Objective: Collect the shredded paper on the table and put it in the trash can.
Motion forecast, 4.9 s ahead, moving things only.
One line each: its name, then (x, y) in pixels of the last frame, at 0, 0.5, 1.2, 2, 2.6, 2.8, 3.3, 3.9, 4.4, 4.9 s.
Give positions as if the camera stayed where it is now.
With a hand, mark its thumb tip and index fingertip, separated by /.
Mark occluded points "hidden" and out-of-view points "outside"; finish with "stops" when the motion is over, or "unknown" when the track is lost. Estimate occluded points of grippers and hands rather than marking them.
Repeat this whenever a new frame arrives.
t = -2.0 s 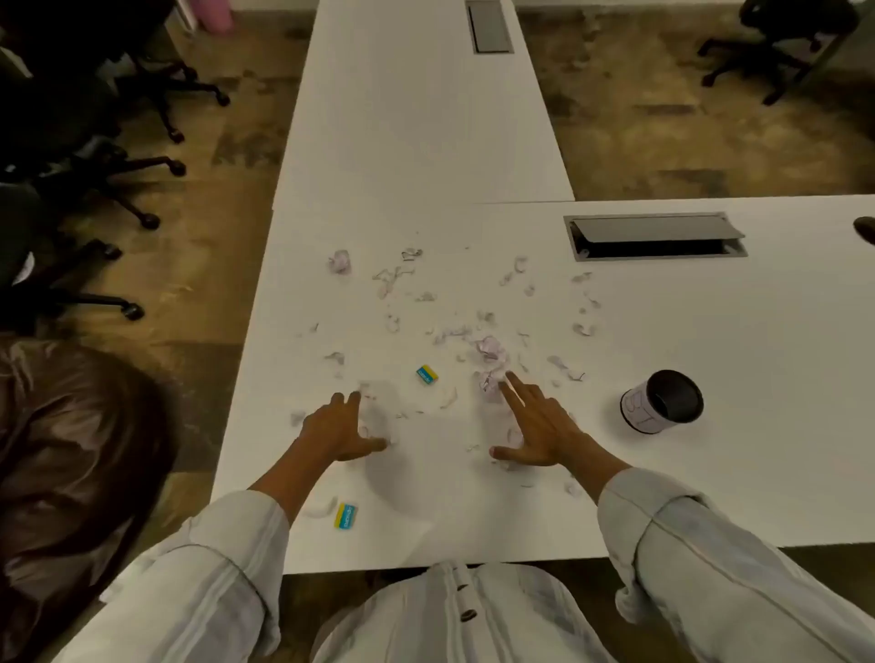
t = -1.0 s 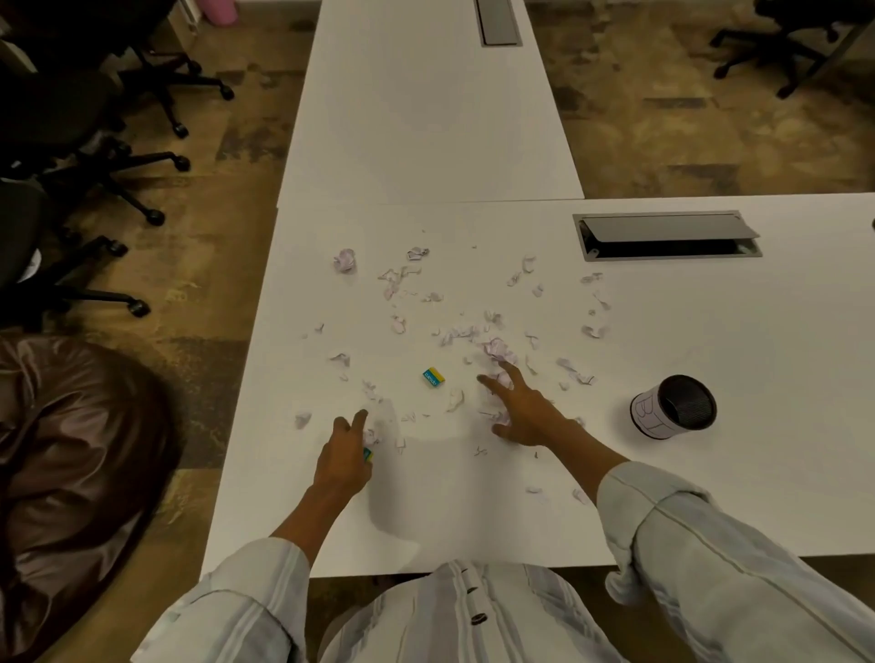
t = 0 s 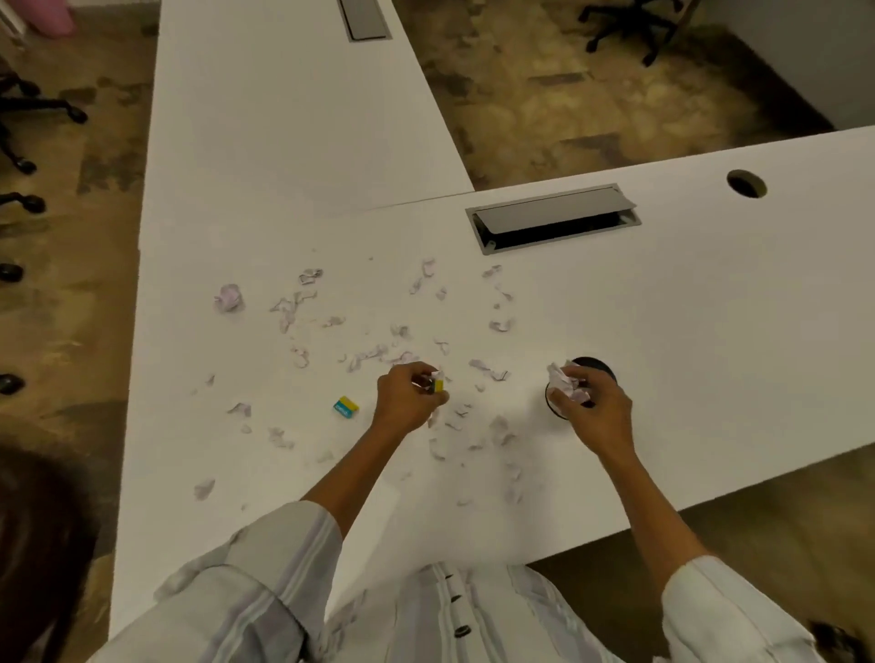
small yellow and blue box: (437, 385) (587, 359) (601, 397) stops
shredded paper scraps: (569, 385) (413, 364) (413, 364) (413, 364) (466, 431) (451, 448) (441, 464) (596, 378) (592, 378) (428, 362)
left hand: (448, 396)/(437, 377) (597, 373)/(586, 353) (587, 390)/(595, 360) (450, 485)/(425, 430) (405, 510)/(360, 449) (422, 501)/(392, 438) (432, 463)/(436, 470) (540, 383)/(541, 378) (560, 366)/(565, 356) (432, 403)/(419, 332)
right hand: (551, 393)/(565, 372) (615, 388)/(633, 367) (637, 437)/(651, 422) (509, 512)/(523, 464) (481, 477)/(492, 411) (454, 495)/(452, 432) (449, 465)/(440, 470) (602, 376)/(603, 370) (617, 384)/(622, 362) (504, 348)/(507, 316)

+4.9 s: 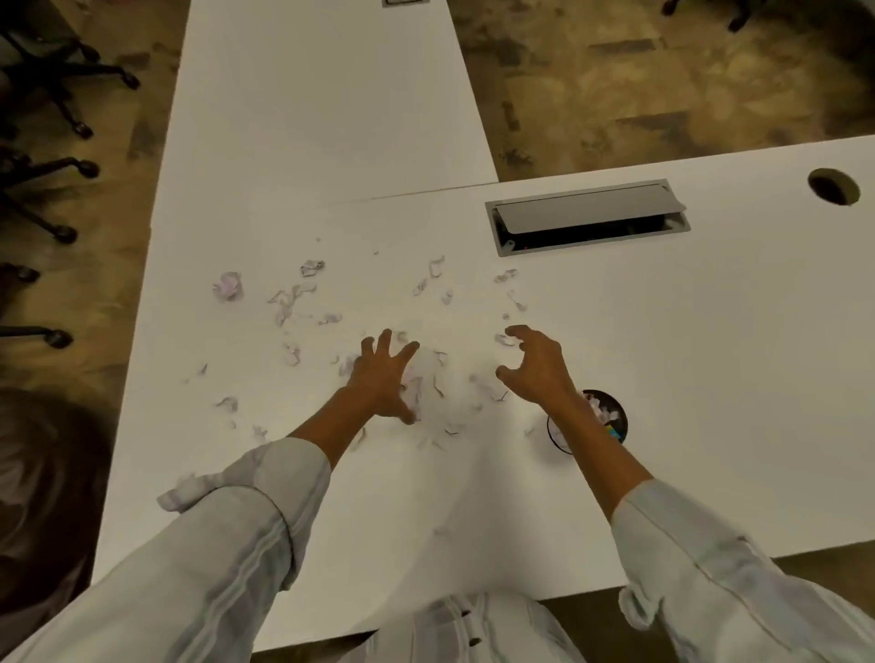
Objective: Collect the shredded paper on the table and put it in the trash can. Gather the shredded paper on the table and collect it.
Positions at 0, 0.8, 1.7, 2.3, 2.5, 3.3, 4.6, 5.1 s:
shredded paper scraps: (417, 376) (425, 422) (585, 408) (599, 419) (588, 413) (354, 344) (354, 344) (331, 319)
crumpled pinkish paper ball: (228, 286) (228, 286) (228, 286) (228, 286) (228, 286) (228, 286) (228, 286) (283, 278)
left hand: (415, 422)/(411, 342) (397, 432)/(418, 406) (585, 405)/(583, 390) (615, 446)/(609, 386) (610, 434)/(606, 382) (442, 387)/(439, 350) (262, 309)/(212, 280) (319, 305)/(287, 267)
right hand: (500, 371)/(509, 334) (440, 483)/(435, 444) (599, 424)/(601, 405) (645, 447)/(651, 424) (595, 436)/(599, 423) (578, 370)/(571, 361) (499, 293)/(515, 269) (399, 294)/(411, 266)

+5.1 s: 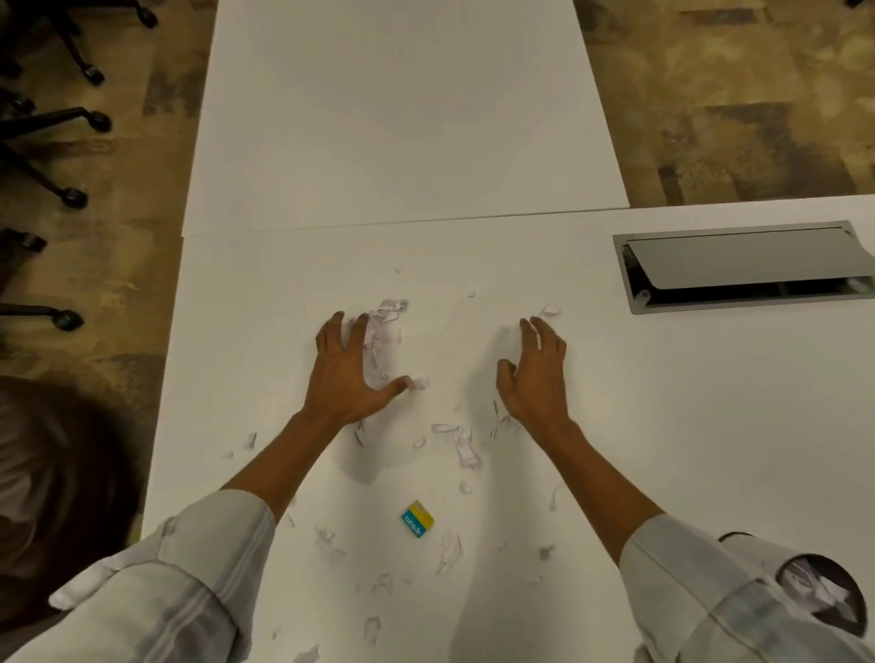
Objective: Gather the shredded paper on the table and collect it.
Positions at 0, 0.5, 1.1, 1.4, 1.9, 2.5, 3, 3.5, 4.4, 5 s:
shredded paper scraps: (424, 396) (434, 377) (439, 419) (427, 442) (418, 445) (437, 468) stops
crumpled pinkish paper ball: (358, 328) (358, 332) (357, 338) (357, 338) (392, 383) (416, 434) stops
left hand: (410, 379)/(365, 316) (428, 306)/(395, 261) (437, 412)/(431, 374) (405, 419)/(381, 373) (415, 410)/(400, 375) (274, 462)/(224, 428) (333, 481)/(300, 454) (272, 561)/(231, 542) (274, 640)/(263, 620) (379, 608)/(395, 615)
right hand: (508, 363)/(525, 324) (467, 326)/(474, 300) (450, 424)/(442, 410) (482, 398)/(478, 352) (445, 432)/(453, 398) (390, 344)/(399, 307) (356, 441)/(353, 428) (338, 525)/(325, 500) (344, 618)/(336, 593) (428, 585)/(425, 584)

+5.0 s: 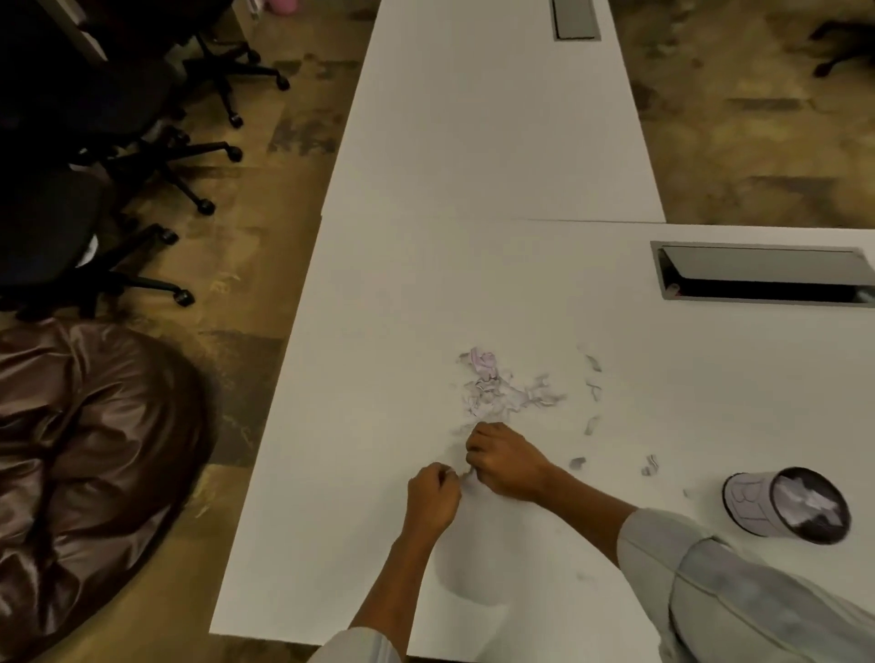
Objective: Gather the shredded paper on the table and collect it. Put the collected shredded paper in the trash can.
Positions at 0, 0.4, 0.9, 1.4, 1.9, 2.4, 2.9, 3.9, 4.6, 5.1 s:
small yellow and blue box: (491, 435) (491, 435) (491, 435) (491, 435) (491, 435) (504, 440) (560, 456) (714, 501) hidden hidden
shredded paper scraps: (495, 394) (495, 394) (495, 394) (495, 394) (505, 404) (514, 404) (499, 453) (706, 456) (835, 488) (834, 510)
left hand: (447, 473)/(457, 483) (454, 487)/(441, 472) (481, 486)/(466, 467) (471, 422)/(421, 389) (491, 389)/(451, 331) (504, 443)/(510, 358) (502, 470)/(508, 423) (706, 443)/(698, 422) (854, 501)/(833, 470) (830, 510)/(808, 492)
right hand: (484, 470)/(481, 469) (599, 543)/(622, 499) (529, 489)/(555, 464) (637, 502)/(684, 481) (567, 433)/(586, 397) (562, 400)/(552, 367) (517, 464)/(506, 424) (726, 491)/(719, 475) (824, 512)/(847, 483) (868, 533)/(861, 513)

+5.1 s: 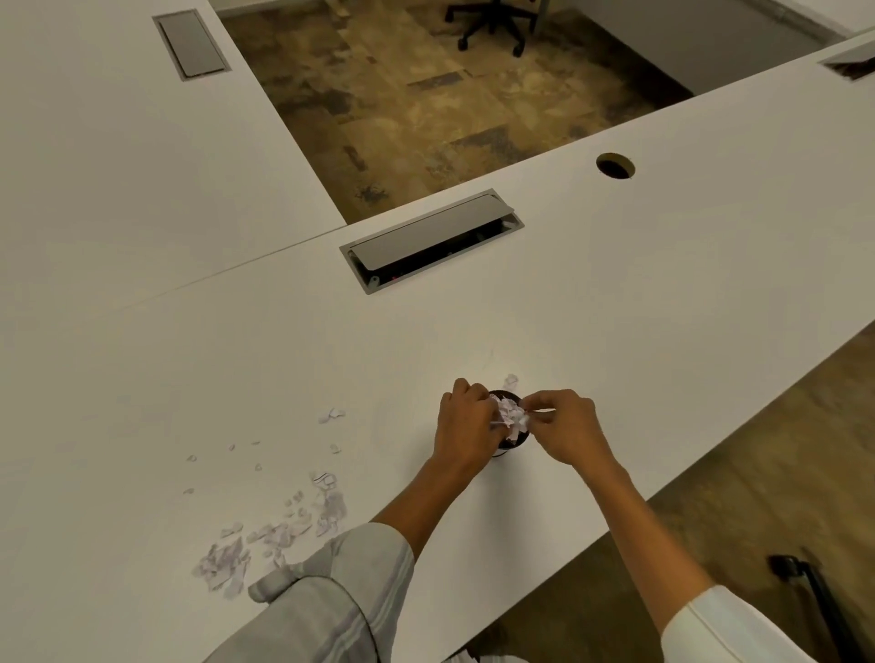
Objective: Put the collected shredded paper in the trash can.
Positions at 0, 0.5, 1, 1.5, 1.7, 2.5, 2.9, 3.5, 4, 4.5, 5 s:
shredded paper scraps: (510, 416) (487, 411) (497, 417) (497, 417) (497, 417) (497, 417) (258, 544) (255, 537) (254, 543) (446, 424) (499, 409)
left hand: (506, 418)/(495, 411) (469, 427)/(466, 406) (407, 434)/(404, 419) (365, 477)/(355, 440) (350, 503)/(331, 451) (229, 546)/(164, 482) (222, 525)/(167, 453) (260, 599)/(213, 504) (254, 546)/(259, 549) (432, 424)/(432, 421) (483, 408)/(480, 380)
right hand: (531, 421)/(526, 407) (496, 428)/(497, 405) (531, 367)/(529, 355) (511, 380)/(512, 382) (516, 375)/(518, 379) (352, 439)/(335, 411) (316, 510)/(307, 480) (281, 554)/(284, 474) (279, 532)/(275, 541) (450, 423)/(450, 431) (504, 419)/(510, 390)

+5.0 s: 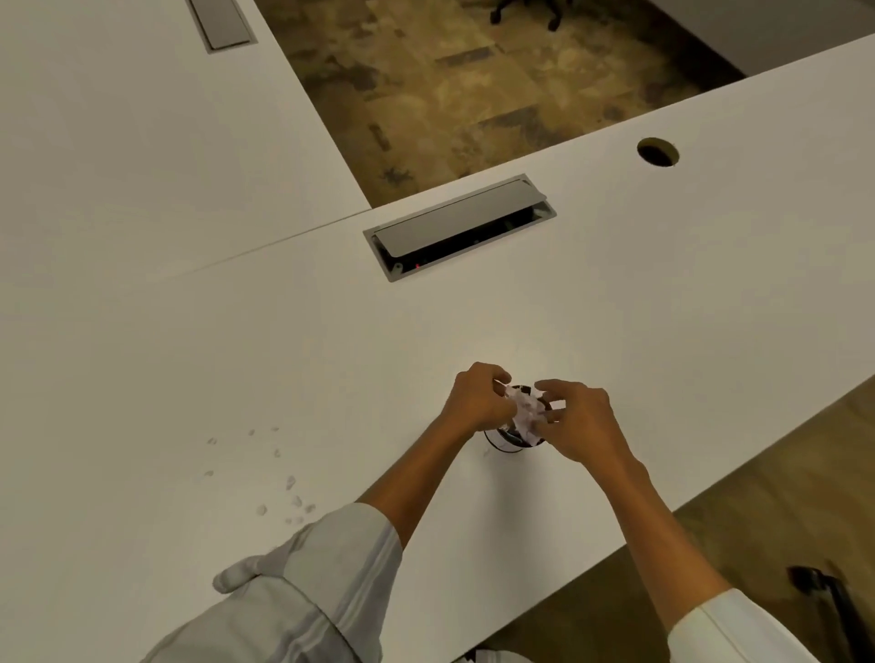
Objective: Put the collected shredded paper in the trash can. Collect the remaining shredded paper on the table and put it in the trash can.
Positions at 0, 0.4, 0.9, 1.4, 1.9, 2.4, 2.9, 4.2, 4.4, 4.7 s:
shredded paper scraps: (525, 411) (526, 414) (508, 416) (511, 418) (520, 413) stops
left hand: (509, 409)/(506, 379) (509, 421)/(521, 396) (463, 402)/(482, 383) (397, 438)/(413, 422) (311, 516)/(303, 489) (298, 530)/(276, 492) (277, 602)/(236, 522) (249, 499)/(213, 436) (235, 492)/(204, 428) (252, 511)/(240, 454)
right hand: (530, 421)/(537, 390) (527, 404)/(524, 403) (516, 415)/(506, 414) (510, 423)/(497, 417) (485, 467)/(469, 469) (475, 461)/(466, 455) (504, 411)/(515, 399) (324, 460)/(301, 436) (292, 436)/(267, 408) (276, 473)/(256, 455)

